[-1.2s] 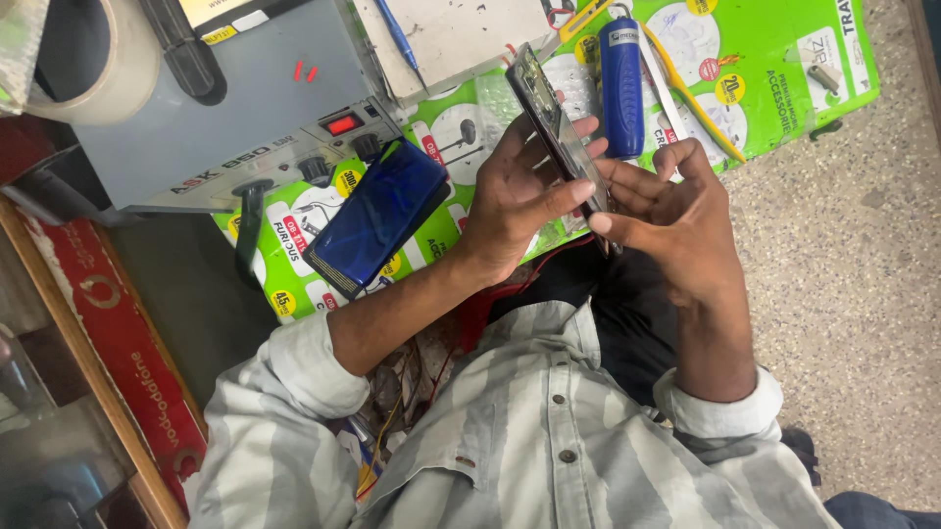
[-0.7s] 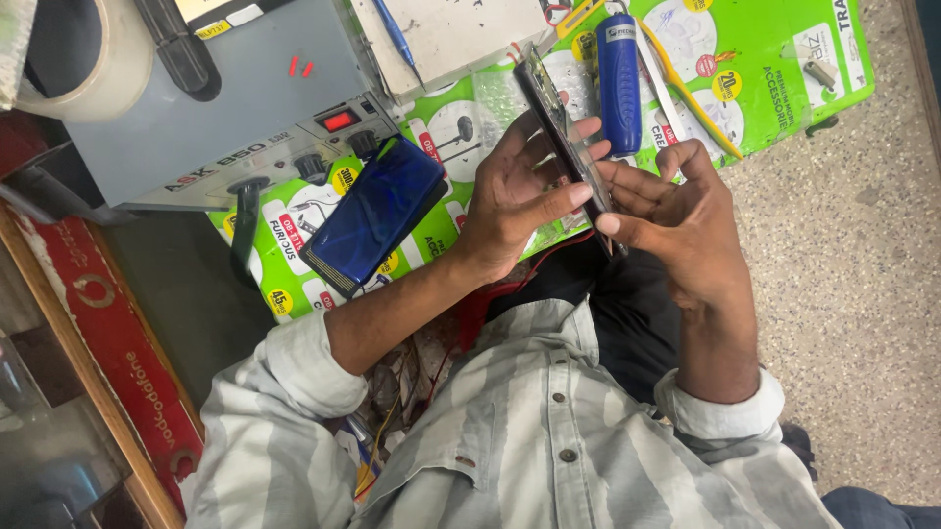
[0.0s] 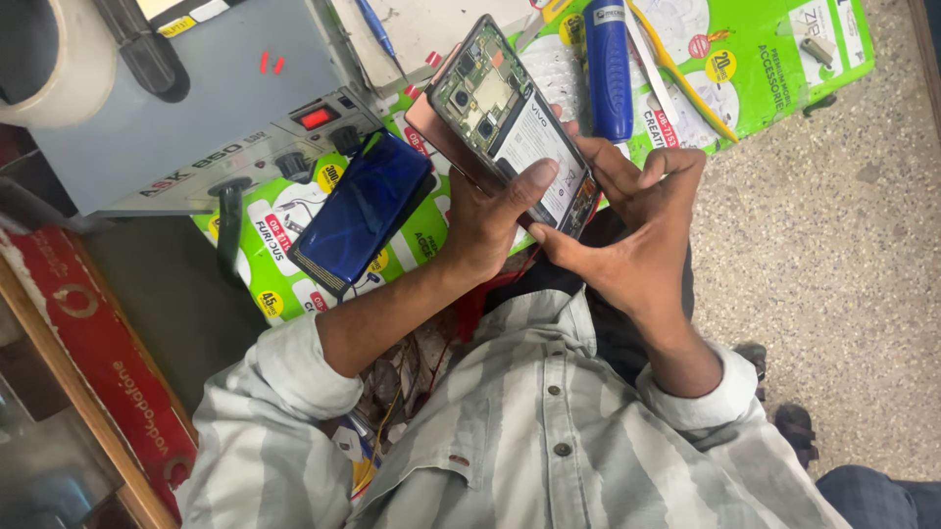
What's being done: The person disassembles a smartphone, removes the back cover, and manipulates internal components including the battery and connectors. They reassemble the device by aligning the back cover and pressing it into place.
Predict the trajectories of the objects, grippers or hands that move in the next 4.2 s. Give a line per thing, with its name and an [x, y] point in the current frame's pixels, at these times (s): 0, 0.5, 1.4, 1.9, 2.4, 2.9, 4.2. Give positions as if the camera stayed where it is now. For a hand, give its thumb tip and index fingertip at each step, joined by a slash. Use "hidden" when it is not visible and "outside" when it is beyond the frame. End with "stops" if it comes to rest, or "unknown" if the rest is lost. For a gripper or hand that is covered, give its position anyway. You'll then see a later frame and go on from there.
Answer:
opened smartphone with exposed battery: [515, 129] [520, 145] [686, 37] [694, 41] [702, 44] [710, 48] [710, 48]
pink phone back cover: [468, 154] [452, 152] [577, 321] [480, 421] [480, 327] hidden hidden
blue cylindrical electric tool with red cable: [609, 71] [609, 71] [609, 71] [609, 71] [609, 71] [609, 71] outside
left hand: [552, 172]/[540, 112] [456, 170]/[484, 120] [576, 330]/[608, 278] [472, 435]/[493, 367] [455, 323]/[456, 299] [478, 312]/[473, 293] [591, 160]/[543, 62]
right hand: [536, 231]/[635, 183] [550, 251]/[662, 203] [695, 91]/[763, 59] [566, 279]/[574, 273] [507, 308]/[503, 295] [516, 203]/[527, 191] [579, 2]/outside

